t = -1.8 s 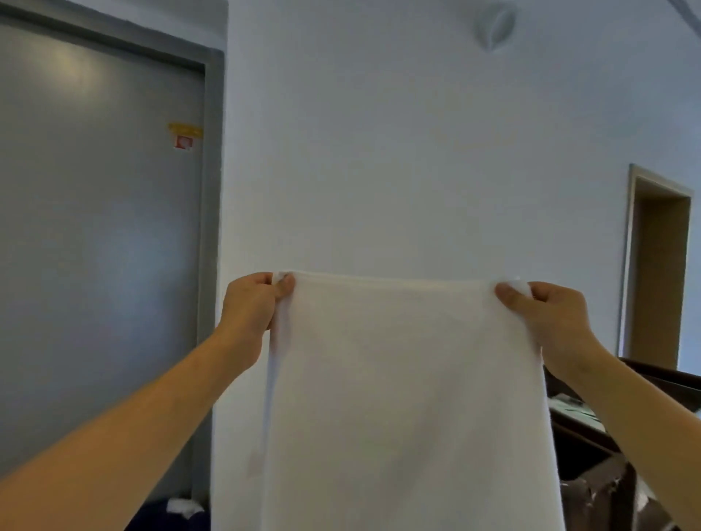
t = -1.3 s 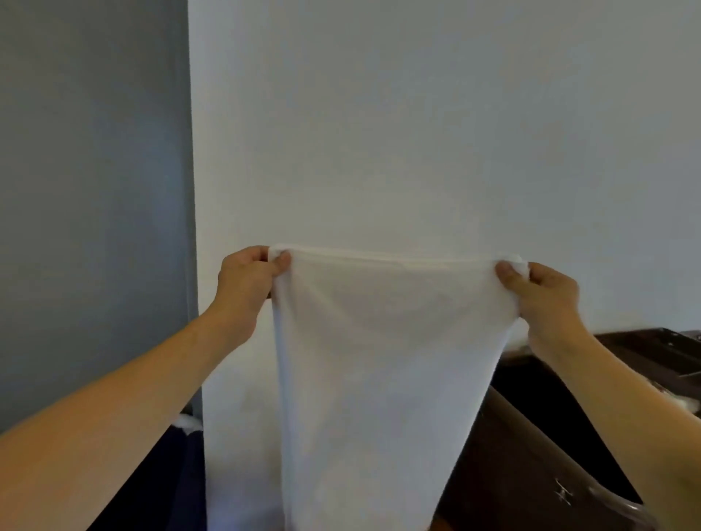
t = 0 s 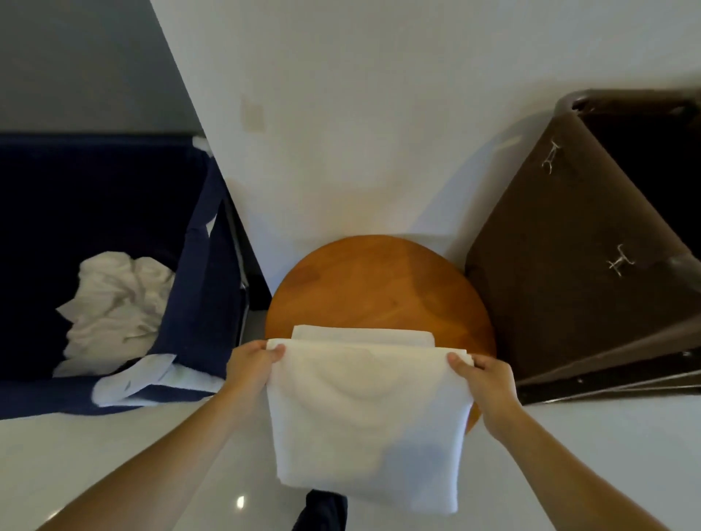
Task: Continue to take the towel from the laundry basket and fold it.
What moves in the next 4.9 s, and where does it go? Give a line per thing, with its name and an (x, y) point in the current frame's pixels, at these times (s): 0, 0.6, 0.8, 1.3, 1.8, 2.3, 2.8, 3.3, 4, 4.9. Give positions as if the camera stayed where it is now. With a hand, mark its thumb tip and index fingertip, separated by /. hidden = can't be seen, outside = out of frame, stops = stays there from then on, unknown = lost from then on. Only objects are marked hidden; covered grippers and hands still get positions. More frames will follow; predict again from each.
white towel: (368, 416) (358, 398) (360, 390) (369, 324) (374, 295) stops
left hand: (283, 346)/(279, 344) (319, 363)/(314, 356) (327, 366)/(321, 343) (342, 292)/(335, 276) (347, 271)/(341, 253) (353, 330)/(345, 304) (347, 355)/(336, 330) (263, 396)/(252, 346) outside outside
right hand: (450, 354)/(452, 365) (387, 374)/(395, 364) (374, 377)/(394, 351) (383, 301)/(398, 283) (386, 275)/(401, 260) (396, 320)/(413, 302) (382, 380)/(397, 355) (326, 409)/(351, 358) (53, 397)/(93, 342) (92, 333)/(109, 323)

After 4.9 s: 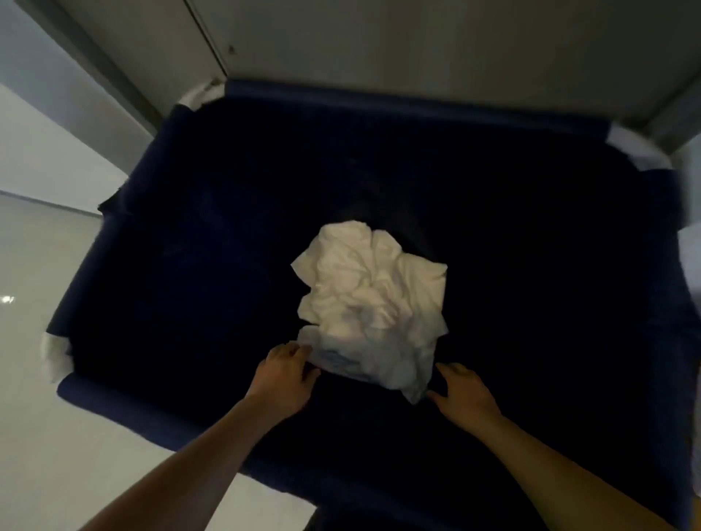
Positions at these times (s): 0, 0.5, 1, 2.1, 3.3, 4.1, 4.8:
white towel: hidden hidden (380, 334) (316, 392) hidden hidden outside
left hand: (317, 368)/(307, 351) (345, 360)/(337, 349) (344, 379)/(338, 372) (348, 322)/(382, 277) unknown
right hand: (429, 387)/(430, 366) (398, 372)/(404, 366) (382, 358)/(387, 354) (390, 315)/(378, 319) unknown

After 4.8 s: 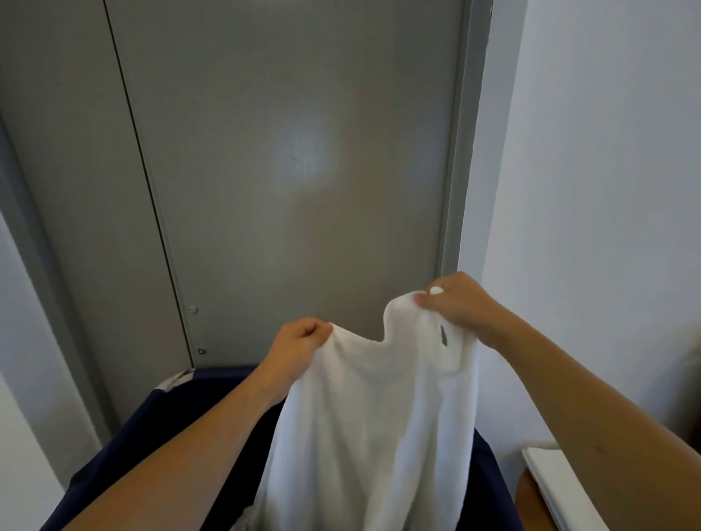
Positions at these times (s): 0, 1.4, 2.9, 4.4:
white towel: (372, 427) (380, 429) (362, 444) (368, 453)
left hand: (330, 326)/(329, 342) (324, 353)/(325, 370) (354, 311)/(346, 333) (353, 320)/(364, 329)
right hand: (415, 296)/(437, 309) (431, 267)/(440, 284) (360, 319)/(358, 316) (362, 325)/(375, 346)

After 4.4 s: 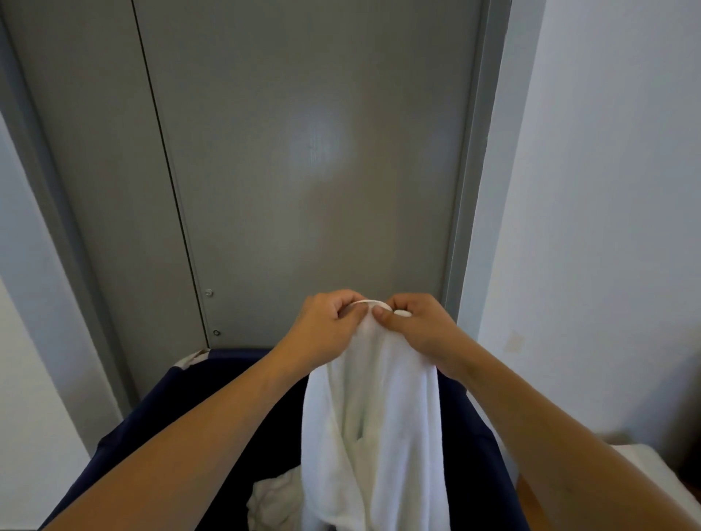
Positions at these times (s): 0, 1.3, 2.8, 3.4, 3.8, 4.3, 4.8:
white towel: (375, 425) (371, 433) (368, 485) (371, 491) (356, 475) (318, 480) (309, 427)
left hand: (364, 302)/(375, 311) (337, 339)/(342, 346) (369, 381)/(386, 387) (369, 401)/(374, 399) (338, 368)/(350, 371) (301, 356)/(313, 359) (252, 314)/(259, 321)
right hand: (372, 307)/(384, 327) (375, 320)/(387, 331) (371, 387)/(373, 386) (367, 417)/(373, 415) (342, 423)/(349, 416) (304, 440)/(318, 443) (348, 355)/(350, 361)

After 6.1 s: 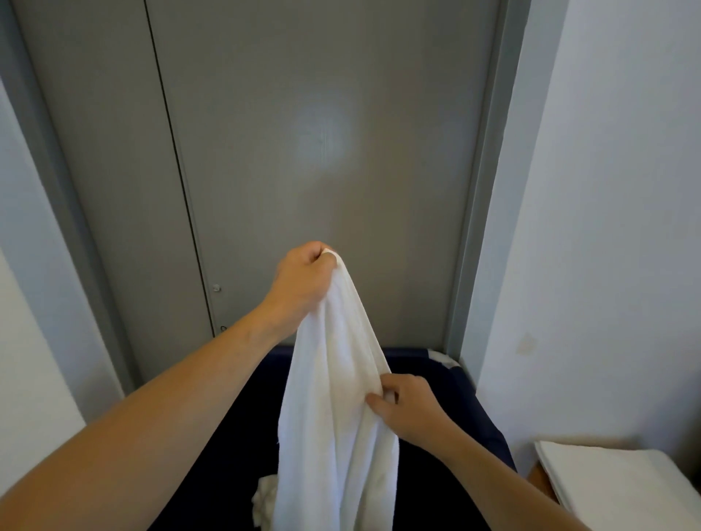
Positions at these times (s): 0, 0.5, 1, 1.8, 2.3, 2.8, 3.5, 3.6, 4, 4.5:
white towel: (335, 405) (304, 427) (302, 436) (327, 448) (349, 455) (330, 463) (320, 472) (321, 472) (324, 474) (329, 465)
left hand: (323, 260)/(326, 273) (299, 277)/(301, 287) (304, 291)/(311, 303) (352, 324)/(338, 311) (358, 341)/(354, 341) (353, 341)/(361, 343) (330, 354)/(334, 353) (333, 355)/(339, 354) (335, 359)/(337, 359) (300, 371)/(308, 347)
right hand: (368, 395)/(380, 411) (341, 416)/(353, 417) (318, 391)/(332, 400) (351, 356)/(350, 362) (364, 393)/(371, 384) (346, 401)/(354, 390) (345, 404)/(362, 404) (340, 410)/(349, 407) (358, 407)/(369, 415) (365, 406)/(381, 413)

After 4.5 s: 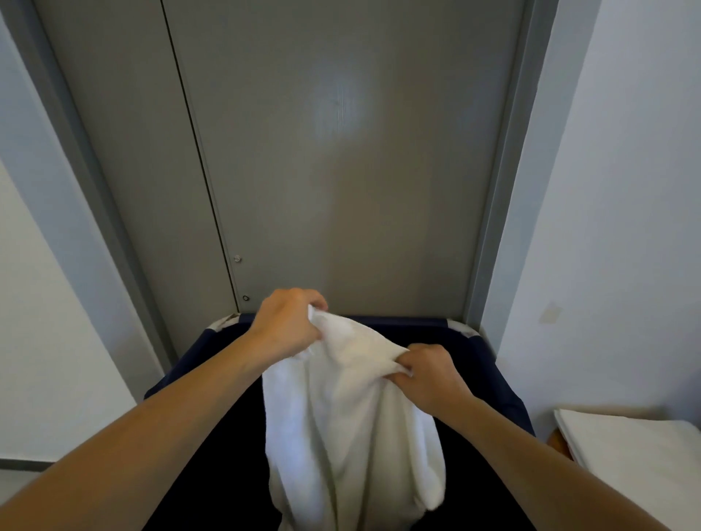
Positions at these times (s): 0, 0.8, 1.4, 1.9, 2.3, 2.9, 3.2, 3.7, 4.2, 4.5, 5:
white towel: (350, 422) (380, 452) (340, 433) (334, 434) (358, 456) (374, 461) (380, 453) (373, 437) (367, 440) (366, 420) (370, 403)
left hand: (321, 334)/(328, 311) (389, 370)/(384, 360) (329, 325)/(323, 328) (297, 331)/(291, 334) (282, 329)/(260, 363) (360, 311)/(382, 350) (368, 346)/(373, 350) (367, 340)/(379, 338) (360, 352)/(365, 341) (333, 323)/(340, 309) (309, 313)/(313, 301)
right hand: (385, 369)/(400, 376) (390, 410)/(397, 404) (402, 423)/(413, 424) (452, 411)/(454, 412) (450, 410)/(437, 398) (372, 382)/(364, 380) (382, 367)/(378, 361) (364, 338)/(380, 332) (369, 401)/(386, 394) (426, 443)/(437, 430) (467, 373)/(469, 366)

